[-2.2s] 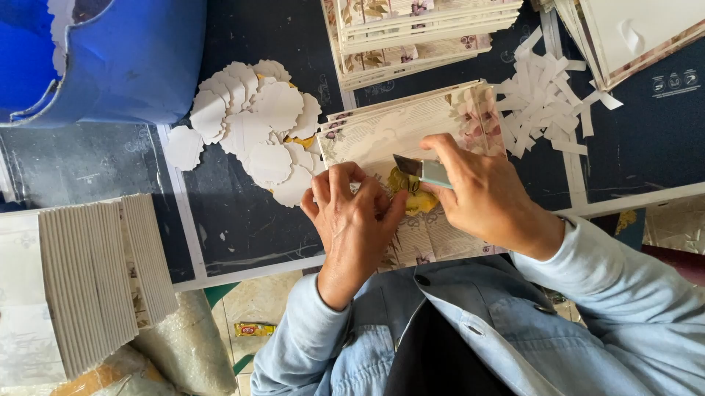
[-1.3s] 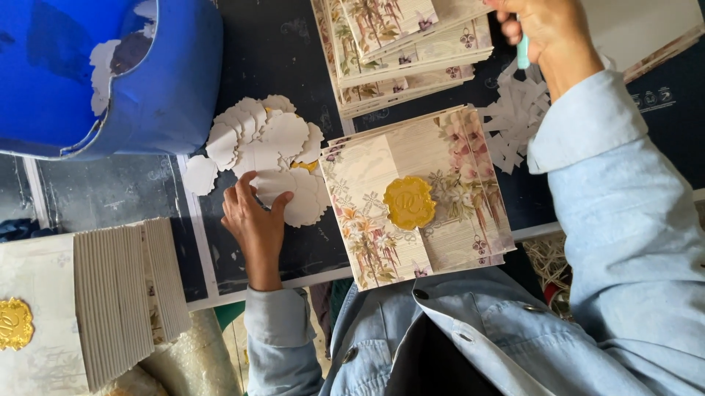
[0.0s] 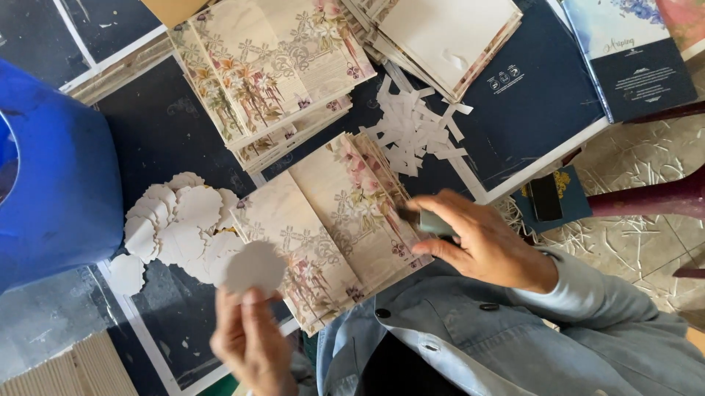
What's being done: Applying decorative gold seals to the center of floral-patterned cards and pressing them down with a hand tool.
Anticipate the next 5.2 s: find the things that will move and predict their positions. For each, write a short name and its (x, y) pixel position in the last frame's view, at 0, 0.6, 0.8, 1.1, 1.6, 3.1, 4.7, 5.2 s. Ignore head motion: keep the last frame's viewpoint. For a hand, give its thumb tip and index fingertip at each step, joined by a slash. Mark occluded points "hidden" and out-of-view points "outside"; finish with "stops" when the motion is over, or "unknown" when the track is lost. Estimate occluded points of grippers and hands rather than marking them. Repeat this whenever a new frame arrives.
teal utility knife: (430, 222) (362, 254) (365, 239) (367, 232) (382, 223) (356, 244) hidden hidden
gold seal: (253, 271) (349, 237) (357, 248) (363, 249) (333, 223) (323, 247) (342, 248) (349, 255)
left hand: (253, 297)/(266, 287) (350, 267)/(369, 270) (359, 272)/(359, 247) (359, 271)/(372, 264) (320, 245)/(350, 248) (341, 267)/(344, 257) (338, 257)/(326, 292) (345, 265)/(341, 282)
right hand: (414, 250)/(409, 216) (373, 260)/(356, 228) (380, 256)/(360, 219) (375, 247)/(358, 211) (389, 240)/(371, 191) (367, 257)/(348, 219) outside (693, 36)/(704, 20)

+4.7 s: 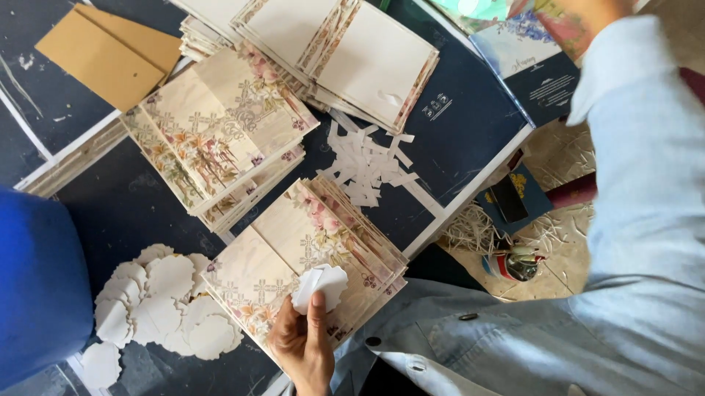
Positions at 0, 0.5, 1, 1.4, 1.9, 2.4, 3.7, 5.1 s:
teal utility knife: hidden hidden (560, 43) (562, 45) (561, 46) (587, 62) (579, 56) hidden
gold seal: (319, 288) (327, 293) (308, 305) (306, 302) (310, 300) (297, 293) (319, 305) (334, 293)
left hand: (317, 297)/(311, 334) (325, 304)/(325, 321) (303, 316)/(279, 304) (304, 313)/(287, 299) (304, 312)/(313, 296) (318, 310)/(290, 285) (310, 311)/(314, 298) (325, 302)/(329, 284)
right hand: (496, 25)/(514, 9) (585, 46)/(590, 33) (564, 59)/(577, 41) (560, 59)/(575, 40) (558, 61)/(577, 41) (556, 43)/(560, 15) (547, 40)/(558, 17) (655, 248)/(659, 249)

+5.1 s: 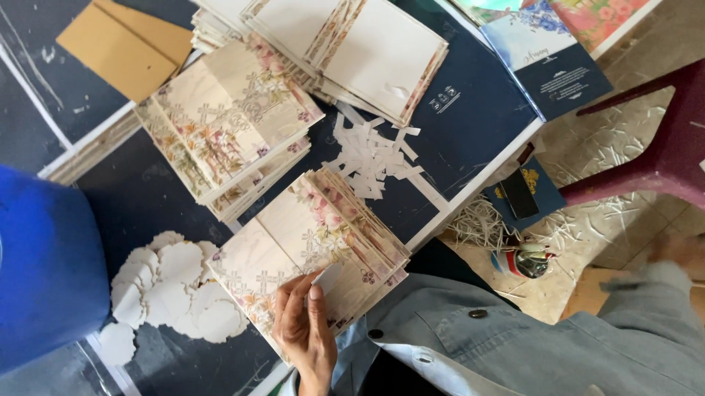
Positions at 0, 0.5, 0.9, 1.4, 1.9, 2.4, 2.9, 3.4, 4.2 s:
teal utility knife: hidden (398, 260) (413, 170) (326, 265) hidden hidden hidden (349, 287) (394, 144)
gold seal: (324, 280) (315, 289) (298, 282) (316, 294) (304, 279) (310, 291) (283, 304) (313, 312) (304, 297)
left hand: (314, 289)/(320, 272) (305, 293)/(308, 279) (297, 295)/(291, 289) (323, 298)/(327, 297) (304, 294)/(310, 294) (310, 302)/(310, 312) (288, 311)/(276, 298) (314, 322)/(318, 302) (304, 301)/(286, 265)
right hand: (663, 247)/(668, 249) (385, 226)/(352, 245) (401, 191)/(392, 145) (326, 278)/(294, 265) (330, 284)/(299, 252) (341, 283)/(291, 287) (435, 130)/(476, 49) (347, 298)/(308, 308) (371, 169)/(397, 124)

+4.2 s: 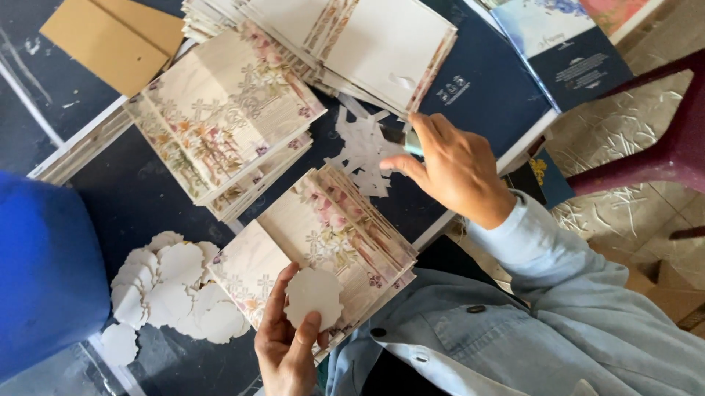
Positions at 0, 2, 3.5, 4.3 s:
teal utility knife: (408, 141) (379, 91) (361, 149) (331, 230)
gold seal: (313, 298) (315, 260) hidden hidden
floral card: (231, 112) (298, 106) (298, 259) (298, 259)
gold seal: hidden (212, 322) (271, 279) (297, 264)
left hand: (314, 306)/(294, 267) (232, 320)/(189, 322) (263, 301)/(297, 288) (287, 277)/(287, 287)
right hand: (382, 167)/(410, 119) (317, 83)/(322, 66) (361, 168)/(335, 139) (306, 257)/(294, 239)

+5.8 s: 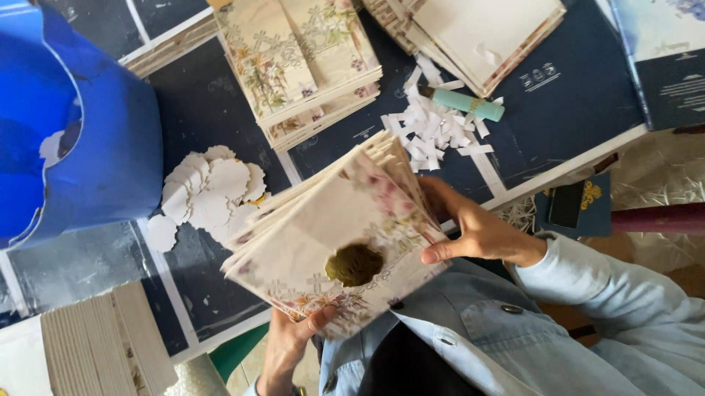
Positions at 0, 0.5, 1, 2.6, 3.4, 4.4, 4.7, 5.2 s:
teal utility knife: (465, 103) (465, 103) (465, 103) hidden (448, 93) (433, 153) (454, 162) (382, 228)
stack of floral cards: (339, 234) (341, 224) (336, 237) (5, 384) stops
floral card: (344, 247) (357, 253) (370, 259) hidden hidden hidden hidden hidden
gold seal: (354, 265) (364, 270) (373, 275) hidden hidden hidden hidden hidden
floral card: (297, 49) (297, 49) (297, 49) (308, 65) (351, 214) stops
gold seal: hidden hidden hidden hidden (248, 225) (243, 216) (225, 220) (345, 216)
left hand: (330, 312)/(323, 279) (271, 254)/(290, 228) (326, 313)/(290, 256) outside (265, 227)/(226, 225) (245, 216)/(233, 238) (233, 223)/(224, 223) (348, 229)/(339, 211)
right hand: (422, 259)/(405, 184) (397, 254)/(374, 217) (414, 276)/(386, 215) (315, 120)/(290, 42) (465, 107)/(465, 84) (450, 165)/(445, 155) (443, 175)/(446, 143) (381, 239)/(363, 204)

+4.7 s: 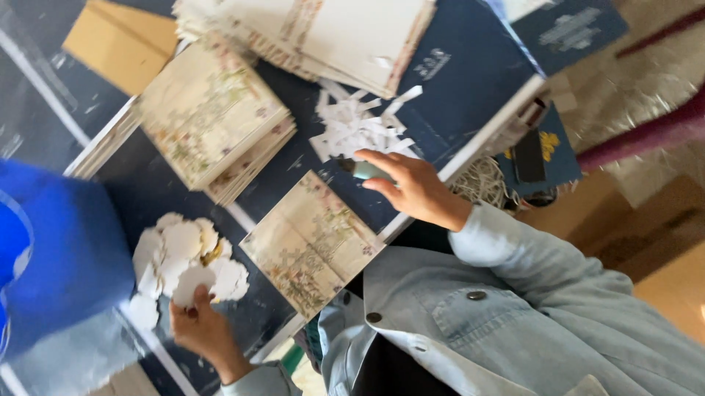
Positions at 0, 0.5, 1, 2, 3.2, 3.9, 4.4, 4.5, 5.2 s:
teal utility knife: (368, 171) (311, 255) (309, 245) (305, 230) (331, 105) (327, 90) (313, 101) (315, 103) (286, 252)
gold seal: (193, 285) (290, 249) (306, 246) (300, 246) (299, 247) (299, 247) (299, 247) (299, 247) hidden
floral card: (211, 110) (211, 110) (211, 110) (211, 110) (243, 138) (233, 117) (219, 131) (218, 135) (275, 246)
gold seal: hidden hidden hidden hidden (220, 282) (177, 299) (185, 298) (186, 296) (287, 245)
white backing strip: hidden hidden (302, 227) (342, 174) stops
left hand: (202, 285)/(193, 287) (296, 261)/(284, 247) (311, 256)/(304, 251) (296, 258)/(295, 271) (216, 280)/(202, 294) (172, 309)/(172, 314) (187, 310)/(182, 311) (190, 309)/(184, 310) (289, 259)/(305, 261)
right hand: (366, 184)/(357, 156) (320, 262)/(293, 236) (324, 232)/(296, 215) (300, 238)/(291, 227) (296, 81)/(293, 87) (279, 74)/(286, 75) (260, 82)/(273, 77) (265, 90)/(279, 86) (302, 255)/(269, 236)

